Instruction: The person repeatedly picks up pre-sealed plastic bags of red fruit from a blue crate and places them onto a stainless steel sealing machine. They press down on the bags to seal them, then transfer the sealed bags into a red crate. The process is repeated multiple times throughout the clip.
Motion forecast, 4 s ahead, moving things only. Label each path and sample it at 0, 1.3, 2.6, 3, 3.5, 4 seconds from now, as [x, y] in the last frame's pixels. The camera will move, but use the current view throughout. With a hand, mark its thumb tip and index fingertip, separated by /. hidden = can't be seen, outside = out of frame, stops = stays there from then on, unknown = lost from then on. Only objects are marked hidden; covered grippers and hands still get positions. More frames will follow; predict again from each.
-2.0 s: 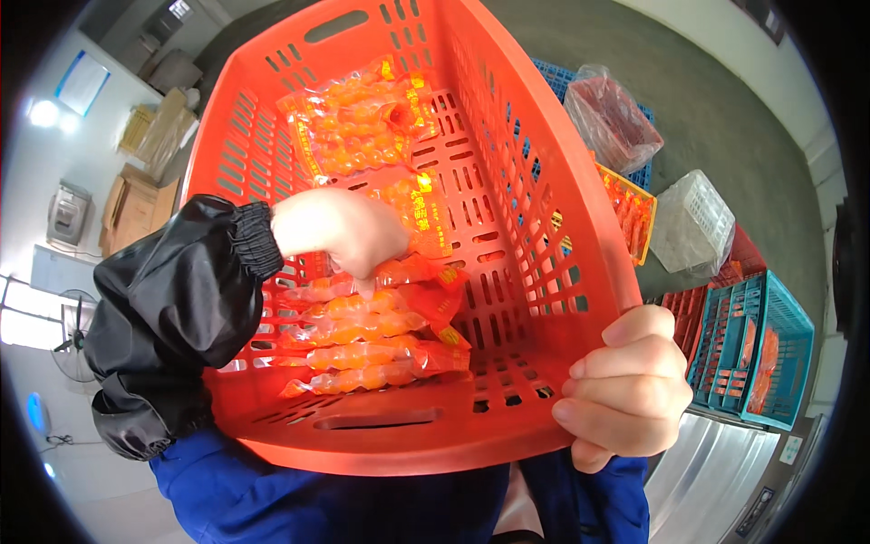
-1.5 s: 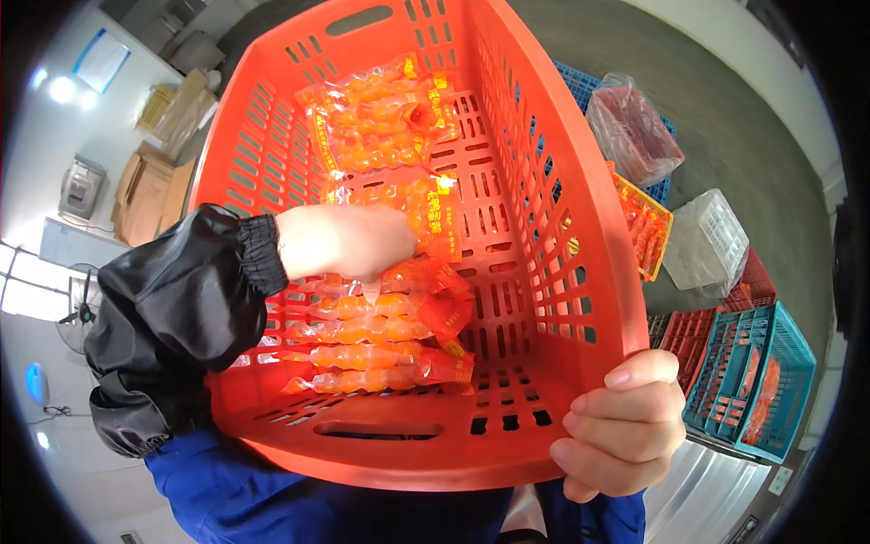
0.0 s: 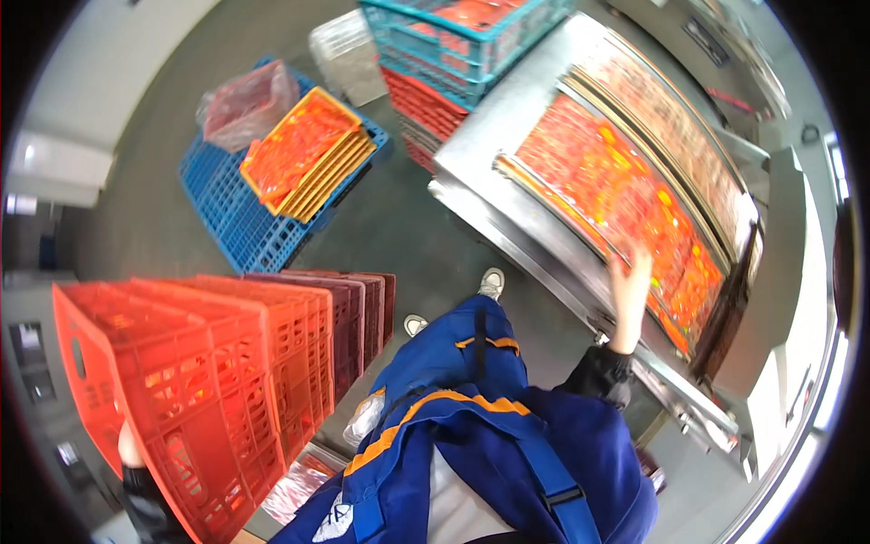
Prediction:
vacuum-sealed orange food bag: [659, 252] [659, 244] [61, 446] [81, 442] [94, 404] [152, 389]
left hand: [150, 425]/[150, 412] [659, 242]/[651, 216] unknown
right hand: [613, 257]/[626, 241] [652, 251]/[667, 249] [89, 364]/[87, 360] [176, 402]/[174, 377] [160, 440]/[158, 419] [23, 208]/[35, 164]

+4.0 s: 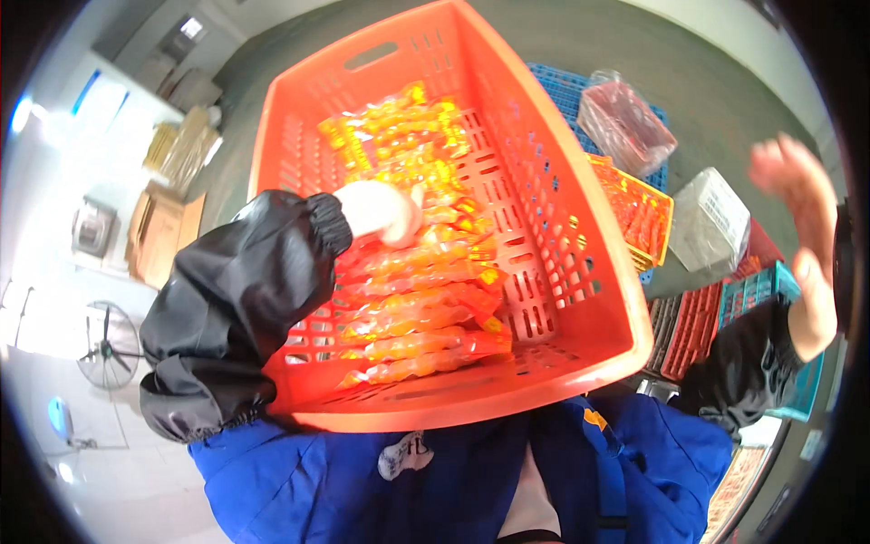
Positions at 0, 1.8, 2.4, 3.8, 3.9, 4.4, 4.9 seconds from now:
red and clear bag of orange balls: hidden [812, 353] [666, 487] [663, 486] stops
left hand: [398, 235]/[406, 193] [826, 336]/[818, 340] [668, 459]/[695, 465] [649, 477]/[659, 484] [650, 475]/[656, 481] [655, 484]/[665, 485] [661, 481]/[670, 482]
right hand: [799, 270]/[776, 148] [639, 526]/[644, 525] [631, 499]/[644, 500] [642, 486]/[654, 491] [643, 483]/[655, 490] [649, 493]/[657, 493] [654, 496]/[663, 494]

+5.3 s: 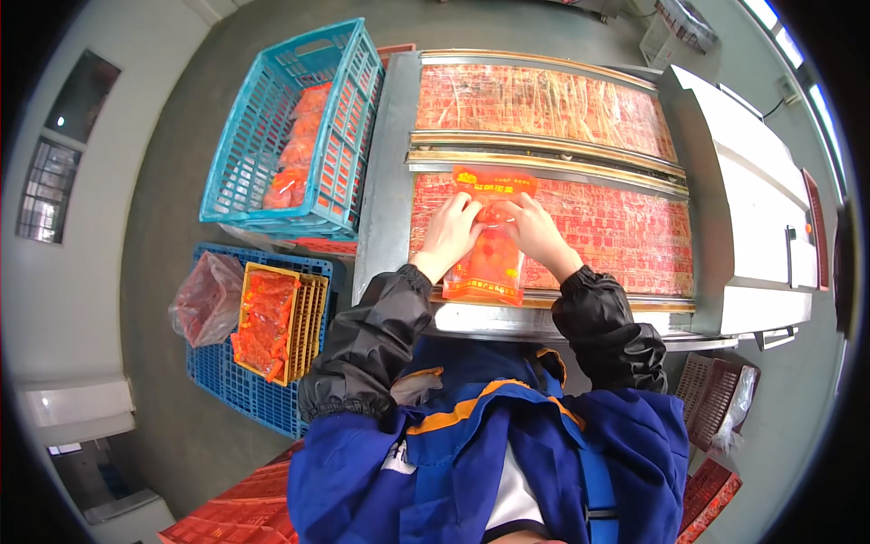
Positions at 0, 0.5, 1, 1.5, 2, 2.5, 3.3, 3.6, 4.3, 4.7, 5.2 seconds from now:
red and clear bag of orange balls: [489, 235] [487, 234] [487, 232] [488, 240] [490, 238] [460, 236] stops
red and clear bag of orange balls: hidden hidden hidden hidden hidden hidden [257, 145] [398, 133] [566, 240] [549, 249] [547, 243]
left hand: [483, 226]/[478, 210] [478, 210]/[479, 197] [470, 311]/[477, 289] [461, 309]/[465, 288] [453, 299]/[457, 296] [305, 167]/[300, 167] [247, 160]/[251, 141] [370, 173]/[383, 131] [544, 284]/[553, 278] [529, 304]/[536, 299] [551, 284]/[551, 260]
right hand: [503, 225]/[499, 211] [496, 206]/[494, 199] [487, 306]/[488, 286] [517, 305]/[504, 291] [488, 256]/[492, 222] [556, 236]/[566, 218] [560, 237]/[568, 219] [518, 214]/[528, 171] [568, 205]/[556, 196] [538, 214]/[545, 189] [571, 287]/[570, 259]

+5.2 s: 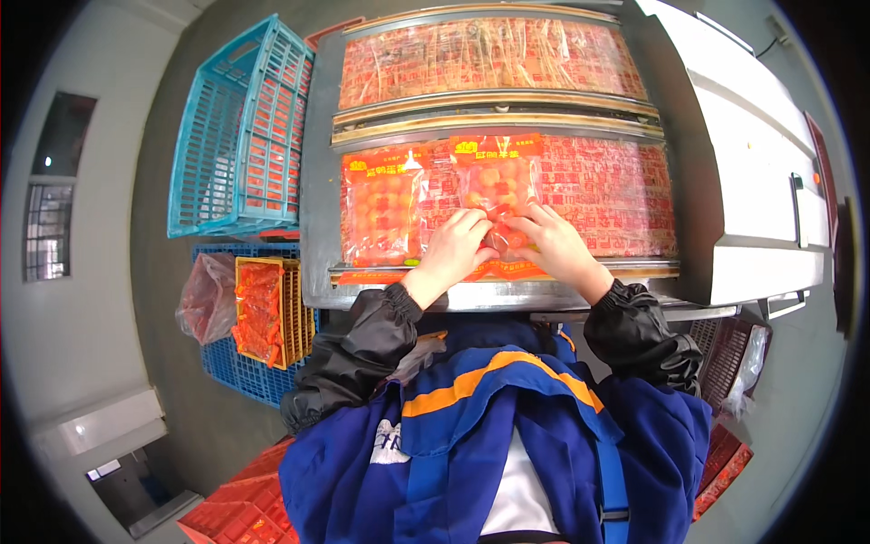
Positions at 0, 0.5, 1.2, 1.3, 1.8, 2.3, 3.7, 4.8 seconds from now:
red and clear bag of orange balls: hidden hidden hidden hidden hidden hidden [237, 163] [612, 200]
left hand: [495, 252]/[490, 225] [489, 250]/[492, 228] [495, 208]/[494, 192] [495, 201]/[494, 189] [493, 296]/[500, 263] [484, 292]/[490, 261] [215, 172]/[220, 169] [566, 238]/[564, 208]
right hand: [518, 253]/[513, 223] [521, 247]/[521, 230] [515, 203]/[510, 190] [520, 209]/[512, 194] [523, 287]/[514, 266] [563, 270]/[547, 250] [605, 189]/[613, 175] [633, 190]/[627, 177]

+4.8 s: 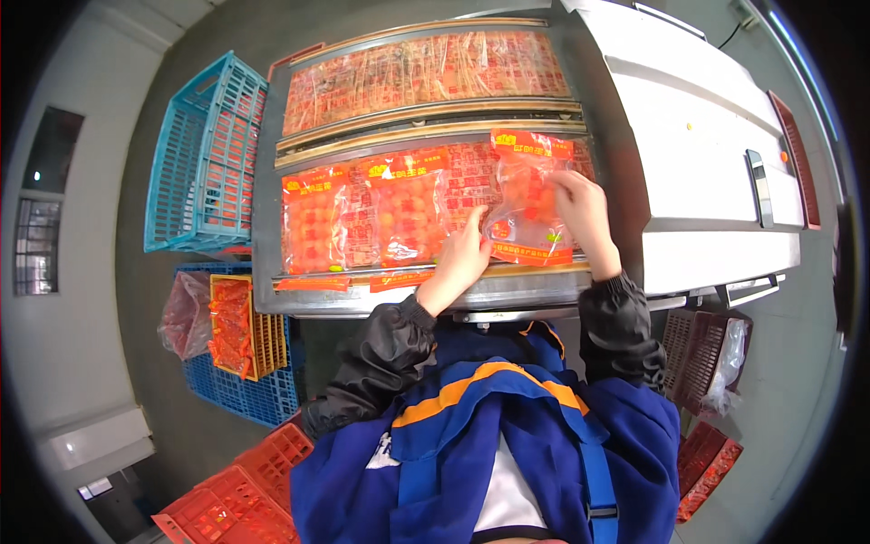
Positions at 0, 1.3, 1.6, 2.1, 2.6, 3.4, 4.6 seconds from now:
left hand: [486, 240]/[483, 210] [522, 219]/[520, 195] [526, 225]/[525, 206] [519, 215]/[520, 198] [519, 204]/[518, 190] [518, 206]/[523, 185] [515, 243]/[518, 227]
right hand: [552, 186]/[546, 174] [540, 225]/[539, 201] [538, 221]/[537, 204] [551, 217]/[543, 200] [545, 213]/[540, 197] [559, 196]/[553, 181] [544, 239]/[536, 225]

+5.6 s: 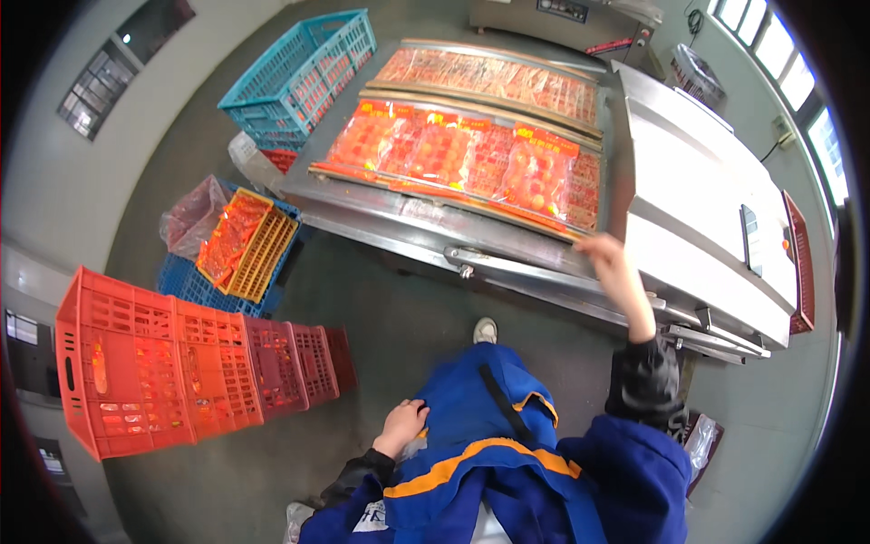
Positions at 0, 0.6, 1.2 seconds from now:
left hand: [427, 409]/[423, 403] [485, 402]/[475, 388] [666, 364]/[676, 355]
right hand: [594, 255]/[580, 244] [581, 461]/[577, 455] [607, 492]/[606, 486]

